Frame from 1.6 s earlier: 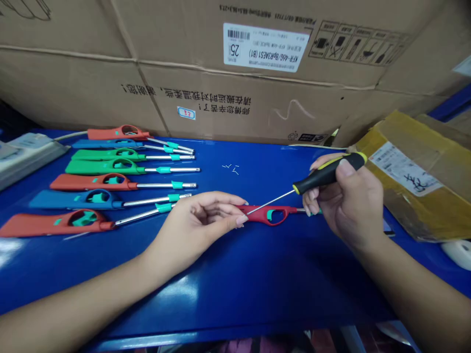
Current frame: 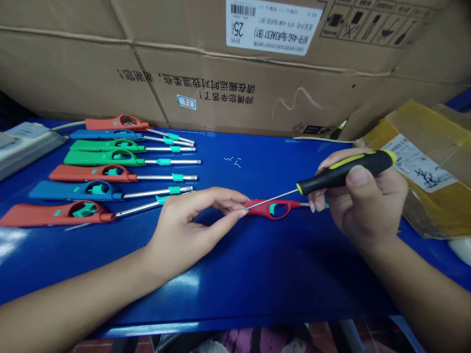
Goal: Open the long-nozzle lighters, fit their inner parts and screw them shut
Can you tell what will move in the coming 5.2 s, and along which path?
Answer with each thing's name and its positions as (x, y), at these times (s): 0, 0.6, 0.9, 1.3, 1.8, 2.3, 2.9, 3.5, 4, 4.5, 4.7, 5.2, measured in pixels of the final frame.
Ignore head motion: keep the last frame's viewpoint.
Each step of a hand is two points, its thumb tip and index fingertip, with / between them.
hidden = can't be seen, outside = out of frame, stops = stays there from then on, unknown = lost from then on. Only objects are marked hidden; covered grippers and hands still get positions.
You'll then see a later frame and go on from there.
black and yellow screwdriver: (325, 180) (324, 182) (344, 164) (296, 156) (272, 204) (269, 205) (271, 204) (265, 205) (264, 204) (255, 195) (252, 202) (251, 211)
red long-nozzle lighter: (272, 208) (273, 209) (271, 210) (273, 212) (268, 219) (266, 221) (267, 221) (266, 222) (266, 221) (268, 220) stops
left hand: (244, 212)/(246, 204) (247, 218)/(250, 205) (242, 218)/(246, 193) (246, 232)/(249, 209) (245, 241)/(254, 219) (245, 240)/(253, 220) (245, 239)/(253, 218) (246, 239)/(253, 220) stops
right hand: (345, 169)/(329, 167) (342, 172)/(327, 168) (368, 147)/(349, 150) (295, 125)/(289, 139) (275, 181)/(263, 191) (262, 188)/(262, 196) (260, 193)/(265, 200) (254, 197)/(259, 202) (251, 197)/(256, 205) (239, 191)/(248, 159) (252, 206)/(236, 153) (264, 212)/(223, 161)

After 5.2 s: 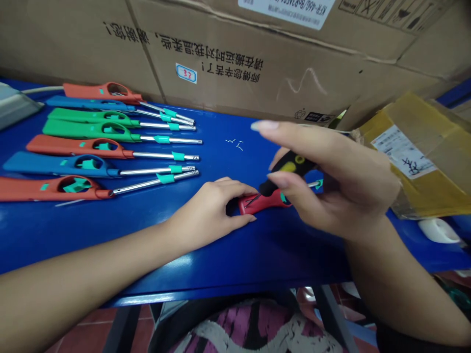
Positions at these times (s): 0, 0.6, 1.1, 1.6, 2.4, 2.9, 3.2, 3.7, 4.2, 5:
black and yellow screwdriver: (280, 174) (281, 166) (287, 170) (284, 166) (274, 174) (276, 169) (272, 170) (274, 174) (271, 175) (266, 168)
right hand: (286, 180)/(268, 112) (295, 168)/(283, 99) (293, 182)/(270, 125) (300, 174)/(284, 107) (276, 183)/(258, 149) (286, 176)/(266, 112) (280, 178)/(250, 126) (287, 179)/(244, 137) (262, 190)/(243, 145) (275, 186)/(246, 133)

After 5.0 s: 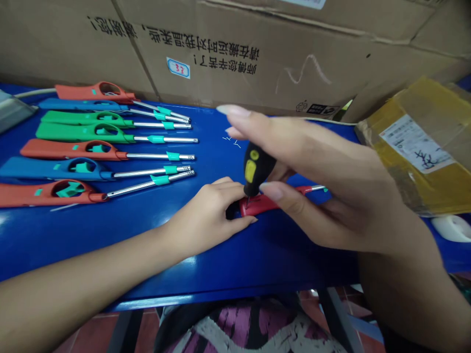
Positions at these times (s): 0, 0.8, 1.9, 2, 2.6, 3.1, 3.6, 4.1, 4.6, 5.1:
black and yellow screwdriver: (255, 171) (257, 187) (262, 175) (262, 172) (309, 147) (297, 97) (238, 121) stops
red long-nozzle lighter: (272, 201) (277, 200) (273, 203) (275, 200) (283, 199) (285, 201) (278, 205) (267, 189) (282, 162) (292, 160)
left hand: (254, 215)/(253, 208) (253, 215)/(257, 207) (254, 214)/(253, 208) (254, 215)/(258, 206) (255, 215)/(260, 201) (245, 216)/(260, 197) (248, 217)/(255, 198) (241, 212)/(246, 198) (252, 197)/(253, 173) (256, 201)/(252, 172)
right hand: (267, 190)/(228, 130) (262, 190)/(222, 192) (264, 189)/(232, 149) (274, 187)/(233, 145) (292, 184)/(277, 125) (312, 100)/(329, 96) (236, 120)/(235, 109) (297, 128)/(294, 119) (351, 90)/(323, 108) (315, 118)/(296, 129)

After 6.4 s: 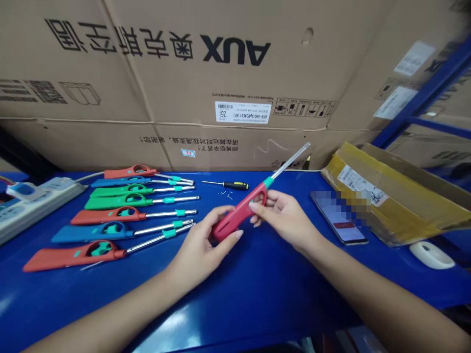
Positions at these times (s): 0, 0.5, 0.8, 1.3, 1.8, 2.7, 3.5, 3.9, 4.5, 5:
red long-nozzle lighter: (252, 204) (270, 183) (277, 176) stops
orange lighter body shell: (78, 258) (78, 258) (78, 258) (75, 261) (170, 260) (238, 252) (245, 254) stops
orange lighter cover shell: (76, 254) (76, 254) (76, 254) (73, 257) (168, 255) (238, 247) (244, 243) (236, 224) (243, 215) (243, 215)
metal lighter nozzle with green tape: (160, 238) (160, 238) (160, 238) (158, 241) (233, 247) hidden hidden (288, 247) (288, 247) (300, 239)
green lighter trigger: (101, 249) hidden hidden hidden hidden (256, 242) (265, 233) (265, 233) (266, 234) (265, 226)
left hand: (241, 230)/(235, 209) (139, 250)/(146, 232) (134, 252)/(144, 243) (104, 268)/(111, 253) (194, 265)/(205, 247) (222, 257)/(230, 247) (231, 249)/(235, 239) (225, 223)/(227, 217) (231, 253)/(236, 245) (235, 250)/(237, 251)

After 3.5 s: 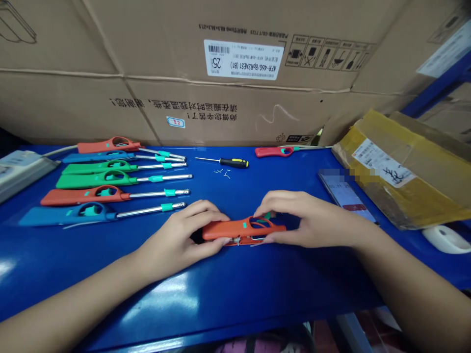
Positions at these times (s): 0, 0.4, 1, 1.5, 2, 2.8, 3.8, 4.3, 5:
orange lighter cover shell: (241, 228) (232, 207) (239, 197) stops
metal lighter nozzle with green tape: hidden (292, 234) (292, 234) (308, 226) (300, 220) (290, 212) hidden hidden (302, 226)
green lighter trigger: (266, 218) (266, 218) (267, 218) (266, 210) (265, 203) (265, 200) (268, 204) (273, 196) (278, 197)
translucent lighter fuel tank: hidden (221, 238) (222, 240) (225, 235) (219, 218) (220, 218) (227, 212) (236, 205) hidden
left hand: (226, 236)/(231, 225) (220, 207)/(222, 199) (226, 240)/(232, 230) (230, 236)/(234, 237) (227, 221)/(229, 214) (216, 226)/(219, 219) (243, 214)/(250, 205) (243, 205)/(248, 204) (258, 212)/(256, 214)
right hand: (266, 232)/(256, 221) (263, 200)/(257, 203) (274, 220)/(265, 218) (257, 228)/(256, 230) (271, 202)/(271, 202) (275, 202)/(274, 197) (269, 211)/(266, 202) (274, 202)/(268, 192) (280, 204)/(277, 192)

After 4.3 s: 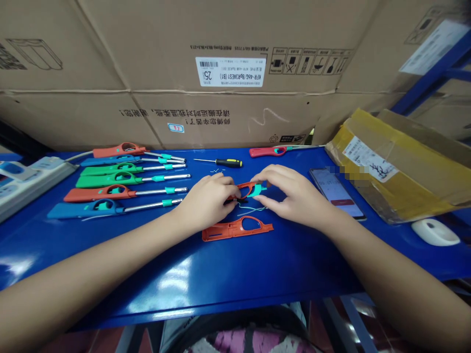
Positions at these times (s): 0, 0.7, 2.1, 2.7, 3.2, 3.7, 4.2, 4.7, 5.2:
metal lighter nozzle with green tape: hidden (277, 215) (276, 216) (287, 216) (275, 225) (273, 226) (271, 227) stops
green lighter trigger: (257, 190) (256, 190) (262, 201) (275, 215) (268, 213) (252, 217) (247, 221) (247, 223) (246, 218)
translucent lighter fuel tank: (228, 200) hidden (221, 224) (222, 225) (221, 224) hidden hidden hidden hidden
left hand: (234, 200)/(239, 199) (243, 204)/(243, 206) (234, 222)/(243, 219) (235, 223)/(243, 218) (234, 221)/(243, 216) (233, 221)/(243, 216) (234, 221)/(243, 216) (230, 220)/(242, 220) (233, 216)/(242, 209)
right hand: (258, 196)/(252, 187) (260, 196)/(256, 186) (264, 210)/(259, 201) (277, 222)/(272, 221) (269, 222)/(263, 219) (249, 228)/(245, 219) (244, 222)/(236, 225) (244, 221)/(237, 218) (242, 216)/(240, 211)

